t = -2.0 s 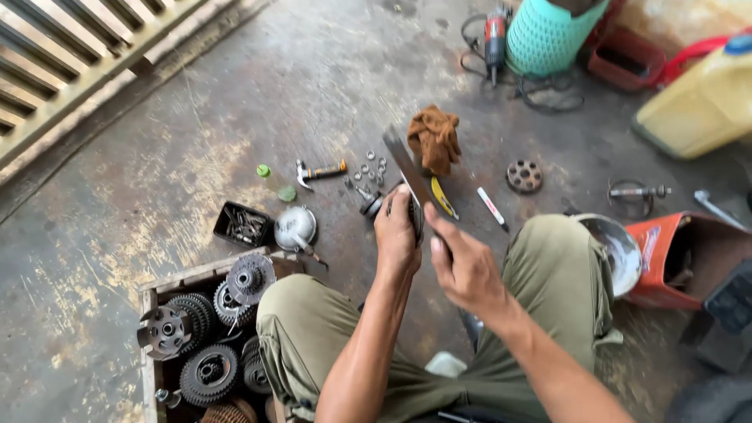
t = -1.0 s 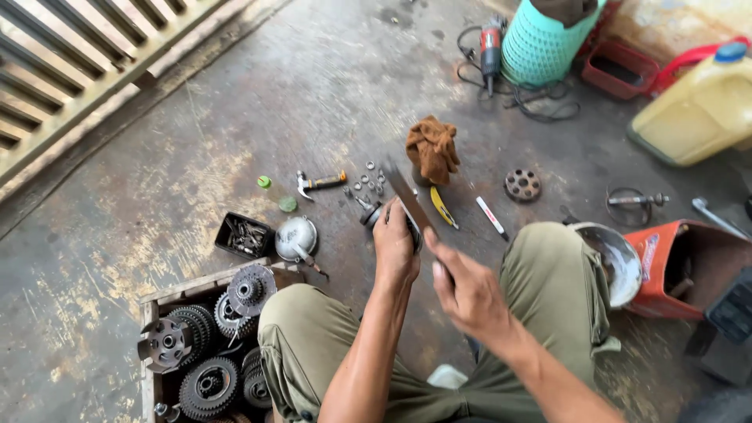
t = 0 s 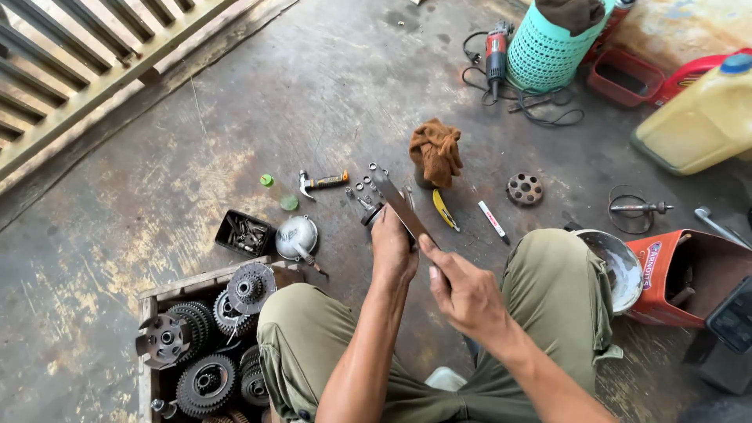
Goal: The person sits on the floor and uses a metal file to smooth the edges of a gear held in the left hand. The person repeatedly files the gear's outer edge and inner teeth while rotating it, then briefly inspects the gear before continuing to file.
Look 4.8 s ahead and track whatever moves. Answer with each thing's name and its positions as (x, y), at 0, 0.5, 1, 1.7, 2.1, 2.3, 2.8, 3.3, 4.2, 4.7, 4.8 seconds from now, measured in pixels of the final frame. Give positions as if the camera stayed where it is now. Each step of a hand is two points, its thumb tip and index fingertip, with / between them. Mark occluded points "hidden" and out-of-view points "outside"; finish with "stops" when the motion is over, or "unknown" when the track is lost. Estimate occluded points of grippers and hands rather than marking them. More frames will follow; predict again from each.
flat metal file with black and yellow handle: (421, 235) (434, 226) (431, 235) (479, 201) (450, 215) (453, 219) (441, 213) (437, 224) (452, 196) (455, 212) (441, 216)
dark metal gear with disc plate: (407, 226) (408, 219) (410, 225) (414, 221) (418, 215) (413, 216) (409, 217) (407, 216) (414, 220) (425, 227) (424, 228)
left hand: (396, 201)/(405, 206) (396, 188)/(403, 203) (401, 198)/(413, 207) (407, 195)/(410, 191) (412, 200)/(399, 190) (413, 199)/(393, 192) (413, 200)/(388, 195) (404, 198)/(387, 191) (405, 200)/(394, 193) (413, 196)/(424, 213) (415, 195)/(426, 211)
right hand: (436, 271)/(419, 243) (451, 268)/(435, 235) (449, 273)/(439, 239) (481, 254)/(481, 213) (457, 253)/(458, 211) (466, 245)/(458, 208) (447, 251)/(439, 232) (441, 258)/(438, 240) (453, 232)/(451, 214) (460, 255)/(461, 221) (453, 257)/(448, 224)

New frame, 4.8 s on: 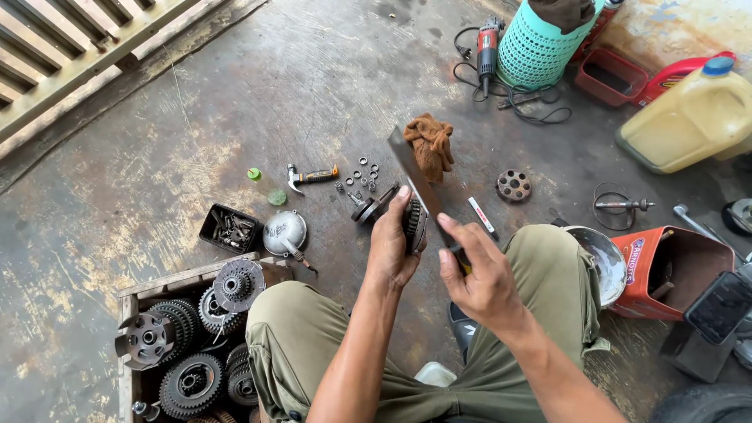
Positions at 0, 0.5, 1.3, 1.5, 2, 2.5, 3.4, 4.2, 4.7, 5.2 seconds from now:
flat metal file with black and yellow handle: (432, 209) (428, 213) (423, 205) (422, 216) (425, 223) (424, 225) (433, 205) (420, 209) (424, 201) (423, 201)
dark metal gear with disc plate: (414, 222) (407, 217) (406, 215) (401, 217) (403, 215) (401, 216) (406, 213) (378, 205) (384, 207) (385, 206)
left hand: (405, 189)/(416, 206) (419, 197)/(411, 186) (414, 199)/(406, 189) (413, 197)/(406, 191) (405, 200)/(401, 191) (407, 199)/(404, 190) (407, 191)/(404, 192) (395, 191)/(352, 182) stops
right hand: (443, 250)/(439, 217) (436, 249)/(427, 229) (433, 248)/(425, 229) (434, 252)/(426, 235) (434, 260)/(427, 243) (434, 263)/(427, 249) (442, 243)/(444, 201) (430, 238)/(425, 199) (431, 235)/(426, 192) (432, 234)/(424, 192)

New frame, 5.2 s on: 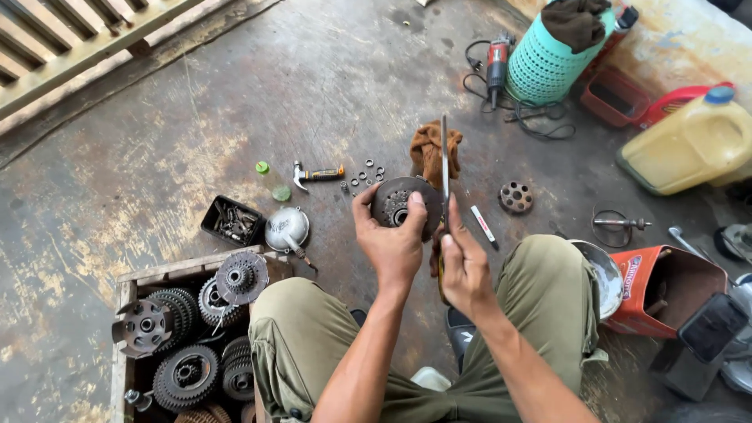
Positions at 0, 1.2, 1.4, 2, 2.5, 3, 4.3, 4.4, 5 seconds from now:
flat metal file with black and yellow handle: (445, 207) (452, 217) (452, 212) (452, 218) (450, 208) (452, 205) (447, 220) (454, 208) (455, 221)
right hand: (451, 240)/(447, 198) (457, 257)/(452, 218) (455, 253)/(452, 212) (452, 255)/(452, 219) (451, 245)/(450, 208) (455, 239)/(456, 199) (447, 258)/(451, 221) (455, 246)/(454, 206) (458, 262)/(455, 222)

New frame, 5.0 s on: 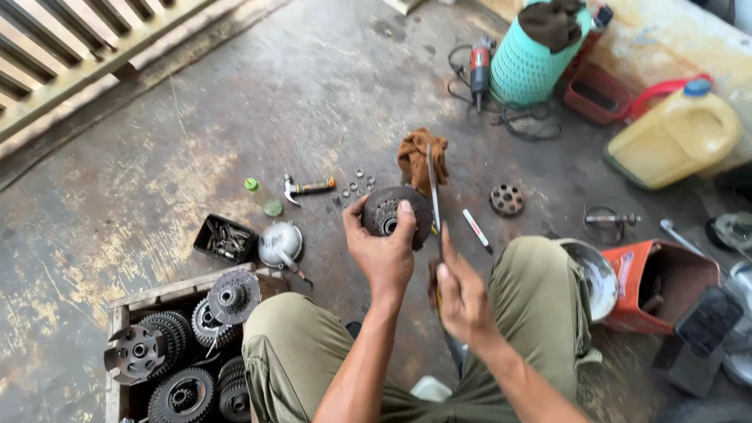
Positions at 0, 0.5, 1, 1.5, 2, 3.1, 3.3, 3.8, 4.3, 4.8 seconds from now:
flat metal file with black and yellow handle: (438, 230) (436, 220) (442, 211) (439, 216) (485, 192) (477, 183) (462, 190) (511, 185) (473, 207) (456, 197)
dark metal gear with disc plate: (396, 219) (396, 219) (403, 221) (401, 222) (411, 234) (421, 236) (431, 239) (445, 216) (415, 220) (432, 243)
left hand: (403, 206)/(366, 199) (405, 208)/(366, 197) (413, 210)/(374, 196) (410, 211)/(374, 195) (398, 206)/(414, 205) (415, 210)/(430, 215) (430, 215)/(440, 215) (436, 229)/(427, 199) (388, 214)/(397, 199) (408, 203)/(447, 209)
right hand: (444, 271)/(438, 231) (440, 260)/(436, 221) (448, 246)/(442, 209) (447, 252)/(442, 212) (478, 236)/(492, 186) (445, 238)/(486, 166) (444, 242)/(464, 179) (469, 214)/(519, 168) (433, 243)/(477, 198) (451, 240)/(459, 184)

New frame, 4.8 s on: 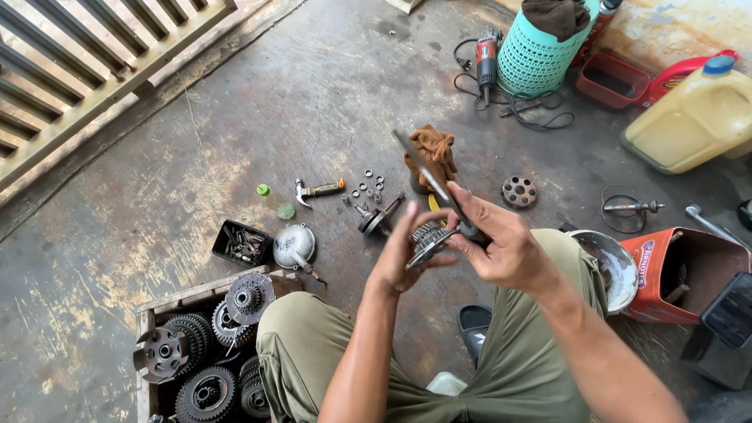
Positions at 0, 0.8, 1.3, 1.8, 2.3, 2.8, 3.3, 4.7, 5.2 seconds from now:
flat metal file with black and yellow handle: (447, 197) (438, 213) (437, 218) (433, 227) (431, 218) (436, 212) (431, 216) stops
dark metal gear with disc plate: (430, 243) (393, 222) (395, 221) (393, 220) (392, 221) (396, 220) (391, 220) (390, 212) (392, 212)
left hand: (407, 204)/(447, 208) (403, 199)/(380, 186) (414, 201)/(366, 184) (410, 199)/(366, 186) (408, 197)/(365, 189) (417, 203)/(373, 190) (409, 201)/(371, 190) (410, 196)/(368, 184) (413, 196)/(371, 183)
right hand: (445, 239)/(447, 184) (447, 253)/(444, 209) (441, 246)/(439, 201) (439, 253)/(436, 210) (434, 248)/(432, 202) (438, 242)/(437, 199) (435, 246)/(434, 205) (427, 254)/(429, 212) (429, 254)/(427, 209)

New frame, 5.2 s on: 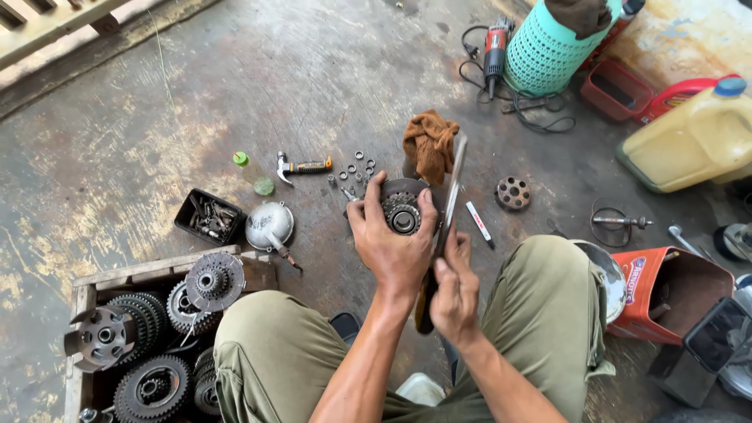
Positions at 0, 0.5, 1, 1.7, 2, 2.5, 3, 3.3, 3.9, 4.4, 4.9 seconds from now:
flat metal file with black and yellow handle: (445, 226) (446, 215) (452, 210) (439, 229) (446, 216) (445, 226) (443, 235) (443, 236) (440, 238) (447, 230) (459, 206)
right hand: (440, 264)/(444, 212) (438, 252)/(443, 203) (443, 251)/(452, 202) (437, 271)/(432, 227) (440, 252)/(449, 203) (436, 262)/(443, 216) (439, 274)/(435, 230) (441, 271)/(446, 228) (440, 280)/(435, 233) (439, 275)/(441, 226) (452, 248)/(460, 199)

